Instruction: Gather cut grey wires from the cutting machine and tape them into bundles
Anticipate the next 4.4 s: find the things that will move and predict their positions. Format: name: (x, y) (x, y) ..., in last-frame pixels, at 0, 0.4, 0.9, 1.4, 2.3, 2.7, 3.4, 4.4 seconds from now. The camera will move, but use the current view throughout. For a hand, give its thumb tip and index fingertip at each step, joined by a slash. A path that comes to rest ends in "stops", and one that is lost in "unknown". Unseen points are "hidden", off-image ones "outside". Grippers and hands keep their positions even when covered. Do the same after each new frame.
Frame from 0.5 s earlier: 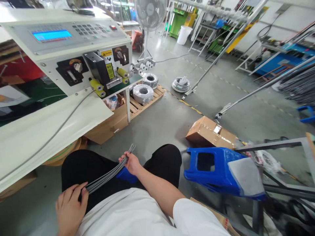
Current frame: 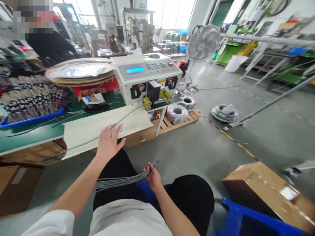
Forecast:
cut grey wire: (102, 136) (105, 135) (106, 144) (95, 186) hidden hidden hidden hidden
cut grey wire: hidden hidden hidden (108, 132) (108, 132) (108, 132) (106, 137) (96, 184)
left hand: (123, 139)/(119, 126) (121, 138)/(115, 124) (108, 148)/(111, 143) (119, 187)/(123, 183) (109, 182)/(106, 178) (114, 177)/(109, 180) (122, 138)/(115, 123) (121, 184)/(122, 182)

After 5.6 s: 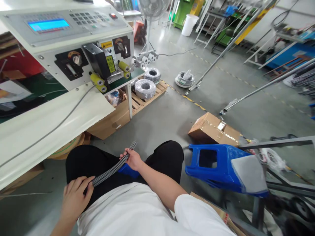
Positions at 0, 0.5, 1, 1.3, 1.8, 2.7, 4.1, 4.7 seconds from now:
cut grey wire: (50, 132) (50, 132) (46, 146) (59, 169) (65, 201) hidden hidden hidden
cut grey wire: hidden hidden hidden hidden hidden (49, 126) (62, 140) (77, 184)
left hand: (90, 183)/(94, 176) (80, 141)/(65, 125) (71, 140)/(61, 131) (70, 165)/(72, 158) (97, 184)/(100, 179) (81, 184)/(80, 185) (81, 131)/(68, 121) (98, 171)/(99, 170)

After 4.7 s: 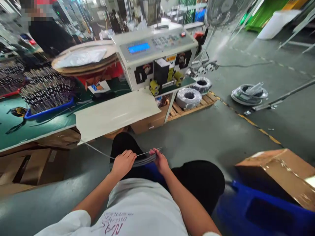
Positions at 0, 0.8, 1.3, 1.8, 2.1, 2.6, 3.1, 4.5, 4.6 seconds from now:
bundle of cut grey wires: (140, 162) (141, 162) (151, 160) (135, 163) (137, 163) (138, 163) stops
cut grey wire: hidden (119, 114) (119, 114) (119, 114) (119, 114) (114, 128) (117, 157) hidden hidden
left hand: (135, 156)/(135, 156) (135, 163)/(135, 158) unknown

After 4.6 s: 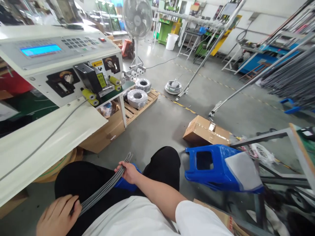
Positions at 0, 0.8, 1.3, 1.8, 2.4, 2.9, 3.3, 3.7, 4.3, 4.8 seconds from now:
bundle of cut grey wires: (104, 189) (101, 193) (101, 186) (104, 188) (105, 186) (108, 187) (105, 189) (103, 190) (100, 194) (106, 188)
cut grey wire: (44, 142) (35, 167) (64, 213) (55, 227) hidden hidden hidden hidden hidden hidden
cut grey wire: hidden hidden hidden outside outside outside outside outside (21, 215) (54, 229)
left hand: (74, 204)/(78, 199) (62, 160)/(48, 149) (79, 208)/(83, 198) (83, 213)/(89, 201) (67, 221)/(71, 205) (72, 180)/(77, 165) (65, 147)/(49, 135) (67, 153)/(49, 140) (62, 191)/(66, 181) (87, 206)/(89, 201)

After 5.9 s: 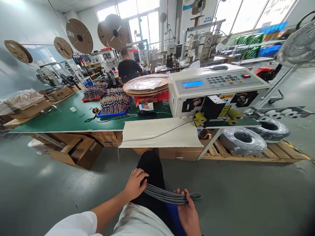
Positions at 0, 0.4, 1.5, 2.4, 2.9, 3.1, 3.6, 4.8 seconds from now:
cut grey wire: (154, 137) (154, 137) (144, 183) hidden hidden hidden hidden hidden
cut grey wire: hidden hidden hidden (159, 142) (159, 142) (159, 142) (155, 142) (141, 182)
left hand: (145, 179)/(149, 177) (165, 152)/(166, 139) (157, 194)/(159, 193) (143, 185)/(150, 177) (146, 186)/(150, 183) (149, 184)/(154, 181) (174, 145)/(173, 133) (157, 194)/(154, 194)

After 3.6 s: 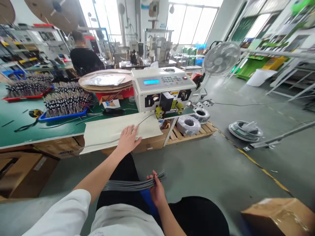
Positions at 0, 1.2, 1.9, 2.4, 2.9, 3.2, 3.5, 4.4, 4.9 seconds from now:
cut grey wire: (121, 138) (111, 180) (103, 173) hidden hidden hidden hidden hidden hidden
cut grey wire: hidden (120, 133) (120, 133) (120, 133) (118, 136) (118, 139) (117, 144) (107, 180) hidden
left hand: (140, 137)/(138, 126) (129, 186)/(127, 187) (120, 181)/(122, 175) (122, 169)/(127, 161) (134, 142)/(132, 128) (131, 144)/(130, 131) (119, 147)/(119, 141) (118, 187)/(120, 186) (113, 182)/(117, 174)

